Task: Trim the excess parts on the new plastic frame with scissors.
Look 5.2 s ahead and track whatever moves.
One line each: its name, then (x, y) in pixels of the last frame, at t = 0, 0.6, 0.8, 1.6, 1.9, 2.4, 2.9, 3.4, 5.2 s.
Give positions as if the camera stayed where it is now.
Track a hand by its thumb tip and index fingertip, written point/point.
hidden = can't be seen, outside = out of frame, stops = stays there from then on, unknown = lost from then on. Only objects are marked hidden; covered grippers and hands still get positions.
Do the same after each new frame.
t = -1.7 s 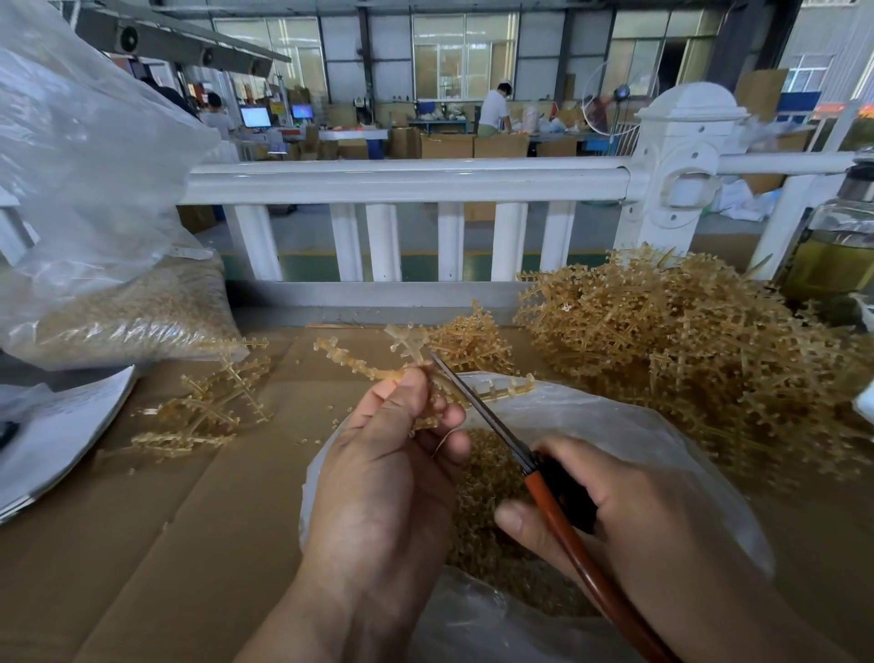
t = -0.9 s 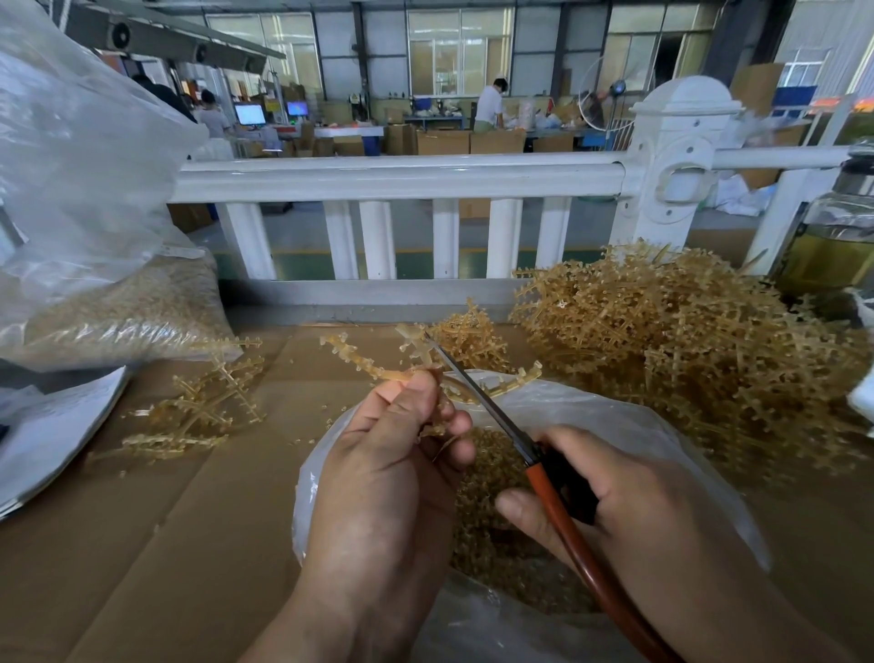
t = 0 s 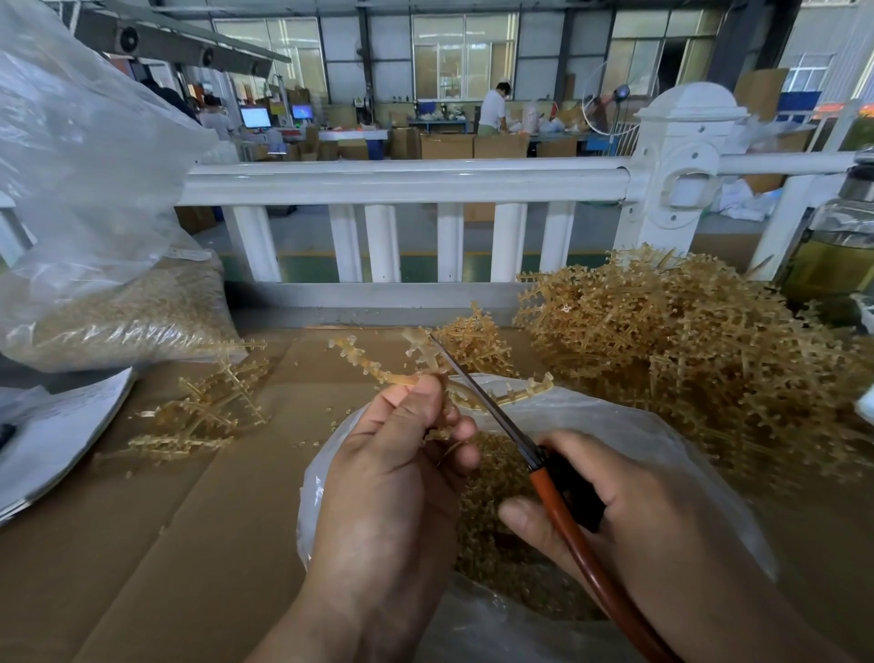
red-handled scissors: (542, 476) (549, 474) (552, 474) (550, 475) (551, 475) (585, 452) (625, 425) (691, 407) hidden
tan branched plastic frame: (436, 380) (449, 384) (450, 384) (446, 385) (442, 385) (445, 387) (463, 382) (531, 403) hidden
left hand: (441, 385)/(443, 390) (457, 394)/(456, 413) (458, 394)/(455, 416) (453, 393)/(454, 413) (448, 389)/(452, 406) (443, 393)/(444, 407) (455, 386)/(464, 398) (526, 414)/(527, 442) unknown
right hand: (507, 519)/(511, 447) (522, 520)/(525, 447) (522, 517)/(530, 455) (519, 512)/(530, 490) (512, 518)/(527, 495) unknown

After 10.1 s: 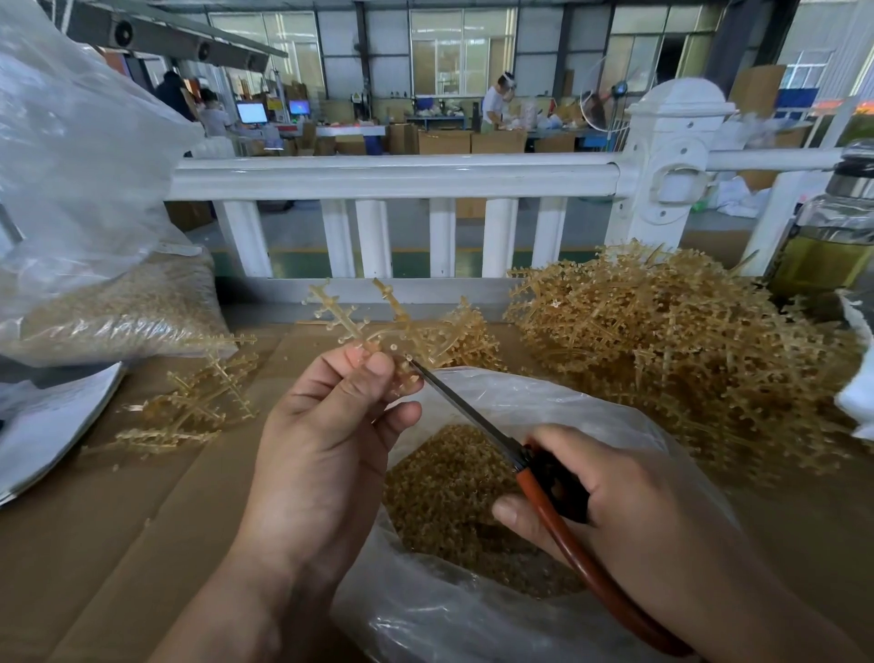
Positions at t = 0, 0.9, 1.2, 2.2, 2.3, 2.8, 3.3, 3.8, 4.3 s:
tan branched plastic frame: (391, 338) (387, 340) (393, 339) (400, 339) (401, 340) (408, 343) (411, 343) (414, 344) (421, 346)
left hand: (399, 360)/(381, 370) (388, 364)/(379, 370) (395, 366)/(386, 373) (402, 371)/(389, 374) (402, 370)/(389, 373) (408, 364)/(398, 373) (406, 370)/(404, 375) stops
right hand: (488, 510)/(516, 463) (493, 522)/(506, 441) (495, 521)/(510, 444) (508, 516)/(520, 475) (506, 510)/(530, 484) (499, 513)/(519, 460) (501, 515)/(524, 463) (503, 519)/(521, 458) (510, 525)/(518, 457)

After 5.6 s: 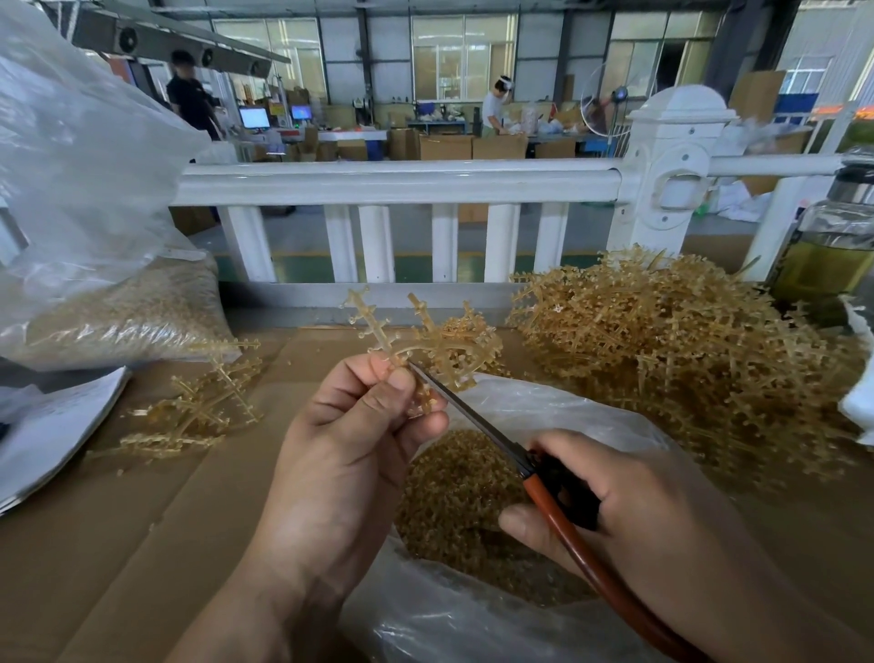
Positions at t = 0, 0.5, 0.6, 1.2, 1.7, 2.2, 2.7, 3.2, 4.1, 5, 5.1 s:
tan branched plastic frame: (419, 349) (427, 352) (428, 351) (437, 362) (434, 354) (431, 354) (434, 356) (435, 356) (416, 378) (422, 393) (423, 392)
left hand: (421, 375)/(405, 382) (422, 387)/(413, 388) (422, 388)/(413, 389) (399, 378)/(411, 390) (404, 375)/(413, 393) (405, 379)/(410, 394) (425, 374)/(413, 395) (416, 373)/(411, 395) (412, 379)/(408, 389) (404, 382)/(405, 384) (405, 381)/(407, 387)
right hand: (507, 525)/(516, 458) (502, 521)/(517, 465) (501, 522)/(519, 465) (502, 521)/(511, 422) (492, 529)/(501, 420) (486, 521)/(504, 437) (495, 515)/(520, 453) (497, 513)/(514, 459) (482, 504)/(469, 381) (499, 540)/(490, 437) (507, 540)/(494, 439)

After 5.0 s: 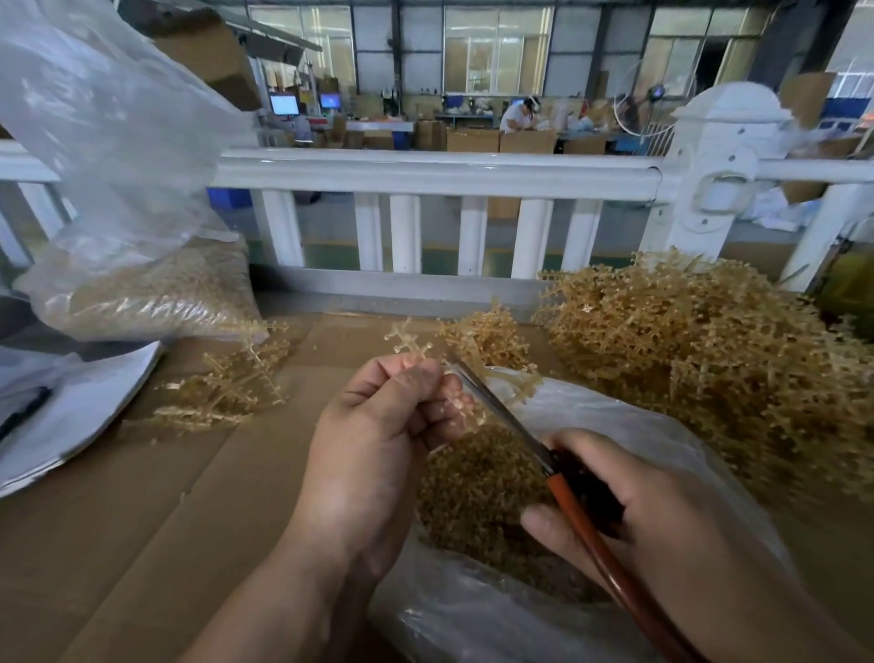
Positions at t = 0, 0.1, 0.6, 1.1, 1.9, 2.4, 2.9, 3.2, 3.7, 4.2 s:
red-handled scissors: (559, 480) (561, 478) (582, 461) (570, 472) stops
tan branched plastic frame: (456, 383) (456, 381) (452, 372) (438, 359) (455, 366) (456, 368) (454, 371) (455, 367) (455, 367) (464, 375)
left hand: (439, 370)/(439, 372) (439, 369)/(441, 375) (437, 365)/(447, 369) (429, 354)/(432, 365) (438, 360)/(439, 367) (440, 359)/(437, 372) (435, 364)/(442, 368) (439, 367)/(441, 370) (446, 362)/(445, 373) (447, 364)/(454, 371)
right hand: (536, 533)/(524, 431) (544, 533)/(528, 433) (556, 522)/(540, 407) (581, 518)/(531, 405) (542, 519)/(545, 423) (544, 523)/(544, 430) (535, 525)/(543, 436) (528, 530)/(535, 435) (538, 519)/(545, 436) (528, 508)/(557, 446)

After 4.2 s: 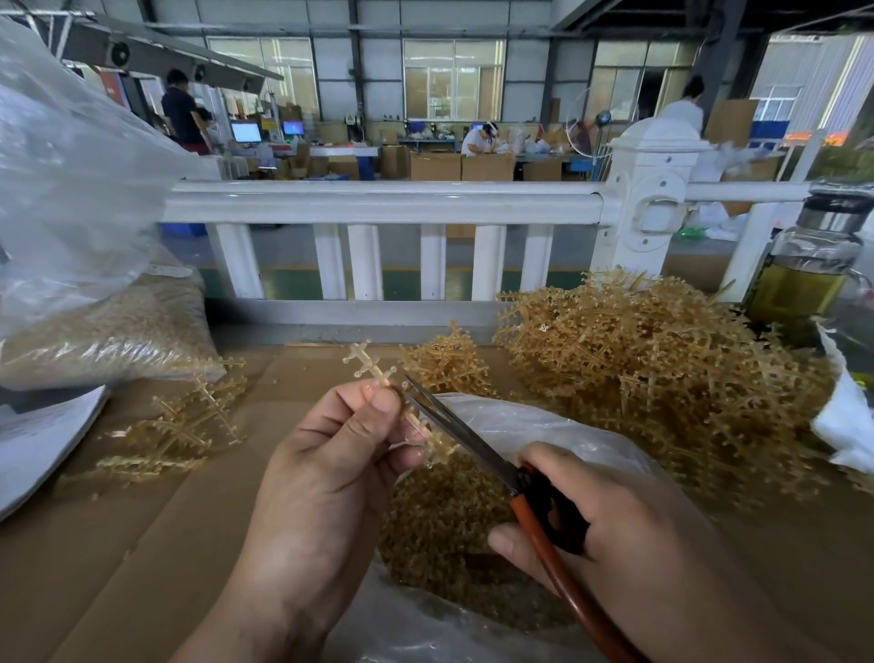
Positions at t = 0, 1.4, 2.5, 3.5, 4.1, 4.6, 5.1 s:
tan branched plastic frame: (412, 410) (417, 418) (418, 420) (419, 421) (427, 424) (424, 433) (410, 445)
left hand: (395, 400)/(402, 406) (407, 396)/(398, 416) (397, 401)/(404, 419) (394, 403)/(395, 403) (408, 405)/(411, 409) (394, 416)/(394, 409) (382, 386)/(394, 412)
right hand: (478, 541)/(507, 473) (490, 548)/(504, 474) (500, 546)/(510, 485) (495, 554)/(493, 470) (488, 544)/(490, 467) (468, 556)/(469, 464) (476, 555)/(501, 495)

